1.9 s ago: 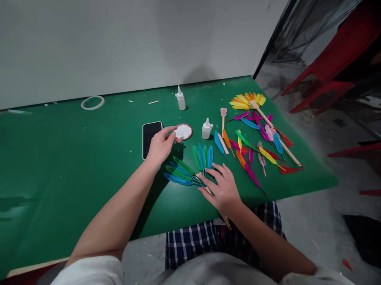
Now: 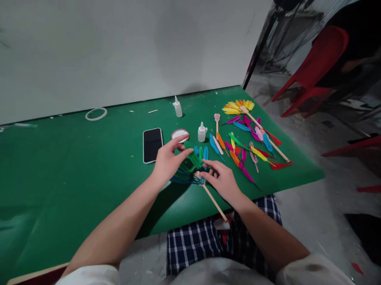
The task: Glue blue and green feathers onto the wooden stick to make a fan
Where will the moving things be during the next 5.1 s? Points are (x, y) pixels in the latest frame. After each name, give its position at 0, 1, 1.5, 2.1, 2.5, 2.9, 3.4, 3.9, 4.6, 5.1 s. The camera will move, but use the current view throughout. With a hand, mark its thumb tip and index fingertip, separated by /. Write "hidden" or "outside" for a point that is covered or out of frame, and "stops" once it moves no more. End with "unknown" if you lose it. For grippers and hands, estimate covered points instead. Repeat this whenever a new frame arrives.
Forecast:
green feather: (195, 160) (186, 172) (188, 173) (191, 179) stops
glue bottle with yellow label: (202, 133) (203, 125) (213, 124) (217, 129) (211, 134) (210, 129) (209, 132) (205, 132) (208, 132) (210, 135)
left hand: (191, 149)/(188, 136) (184, 166)/(193, 158) (186, 167)/(194, 160) (191, 173)/(197, 166) (191, 173)/(198, 166) (192, 173)/(198, 166) (192, 173)/(198, 166) (191, 172)/(198, 166) (191, 173)/(198, 166) (192, 174)/(201, 168)
right hand: (202, 174)/(201, 164) (201, 127)/(201, 119) (211, 120)/(216, 119) (207, 126)/(211, 127) (205, 132)/(207, 131) (201, 132)/(204, 120) (210, 120)/(205, 120) (198, 131)/(198, 124) (202, 128)/(199, 123) (225, 120)/(208, 132)

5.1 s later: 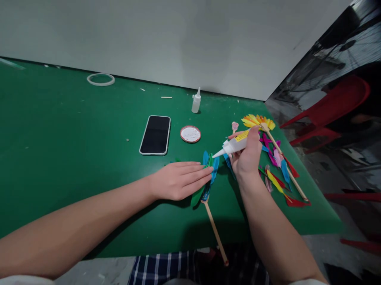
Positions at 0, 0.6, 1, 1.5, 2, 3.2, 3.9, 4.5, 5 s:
green feather: (197, 195) (197, 195) (197, 195) (197, 195) (197, 195) (197, 196) (196, 194) (196, 195) (190, 197)
glue bottle with yellow label: (236, 143) (234, 143) (233, 144) (232, 144) (232, 144) (238, 144) (237, 144) (240, 130) (226, 138)
right hand: (263, 130)/(232, 138) (257, 130)/(230, 138) (254, 130)/(229, 138) (251, 130)/(229, 139) (249, 131)/(227, 138) (262, 132)/(236, 139) (259, 130)/(233, 137) (251, 126)/(243, 127) (226, 137)/(222, 135)

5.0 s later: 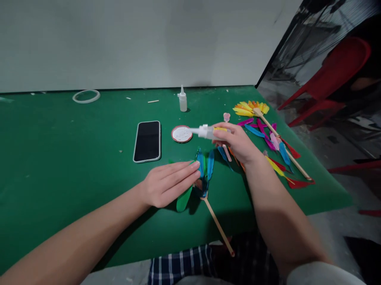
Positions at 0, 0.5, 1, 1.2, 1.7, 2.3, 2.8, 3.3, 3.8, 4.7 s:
green feather: (184, 198) (164, 164) (187, 153) (192, 155) (194, 160) stops
glue bottle with yellow label: (213, 132) (229, 114) (210, 132) stops
left hand: (189, 184)/(199, 177) (173, 153)/(180, 146) (190, 154)/(188, 134) (194, 156)/(193, 135) (195, 160)/(194, 134) (197, 162)/(197, 138) (197, 163)/(199, 141) (197, 163)/(198, 140) (197, 162)/(197, 139) (196, 160)/(196, 138)
right hand: (213, 132)/(210, 130) (234, 119)/(222, 119) (208, 141)/(209, 133) (207, 143)/(209, 130) (206, 196)/(206, 176) (203, 201)/(203, 186) (202, 199)/(199, 186) (203, 200)/(199, 185) (202, 200)/(198, 185) (202, 200)/(202, 183)

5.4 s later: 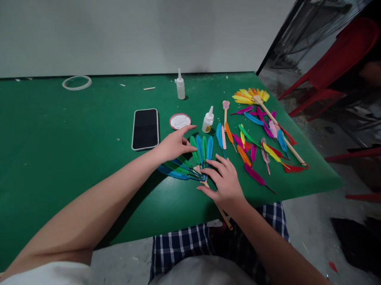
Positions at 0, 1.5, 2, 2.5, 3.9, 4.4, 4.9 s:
left hand: (197, 150)/(197, 128) (188, 128)/(188, 117) (194, 141)/(194, 124) (196, 146)/(195, 125) (197, 148)/(196, 128) (187, 128)/(182, 115) (169, 179)/(164, 171)
right hand: (199, 186)/(201, 170) (200, 185)/(198, 171) (200, 184)/(199, 171) (200, 184)/(198, 170) (200, 184)/(197, 169) (200, 184)/(195, 170) (207, 195)/(212, 195)

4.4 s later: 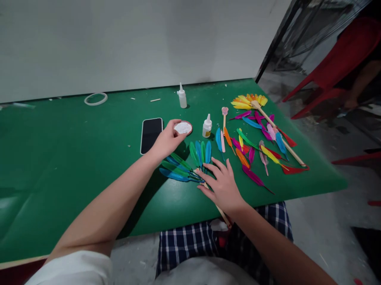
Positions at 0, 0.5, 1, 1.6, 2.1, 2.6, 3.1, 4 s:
blue and green feather fan on wooden stick: (198, 173) (197, 174) (199, 171) (210, 179) (209, 179) (200, 180) (205, 180) (206, 182)
green feather: (193, 154) (196, 154) (200, 141) (214, 148) (213, 149) (200, 147) (209, 149) (209, 150)
left hand: (187, 134)/(183, 123) (171, 179)/(168, 172) (210, 180)/(207, 177) (219, 188)/(216, 181) (217, 186)/(214, 178) (209, 188)/(206, 181) (212, 189)/(211, 183) (214, 192)/(211, 184)
right hand: (200, 185)/(196, 172) (207, 194)/(212, 195) (208, 198)/(213, 200) (221, 181)/(218, 179) (219, 181)/(219, 180) (216, 185)/(216, 182) (218, 182)/(217, 185) (219, 183)/(218, 185)

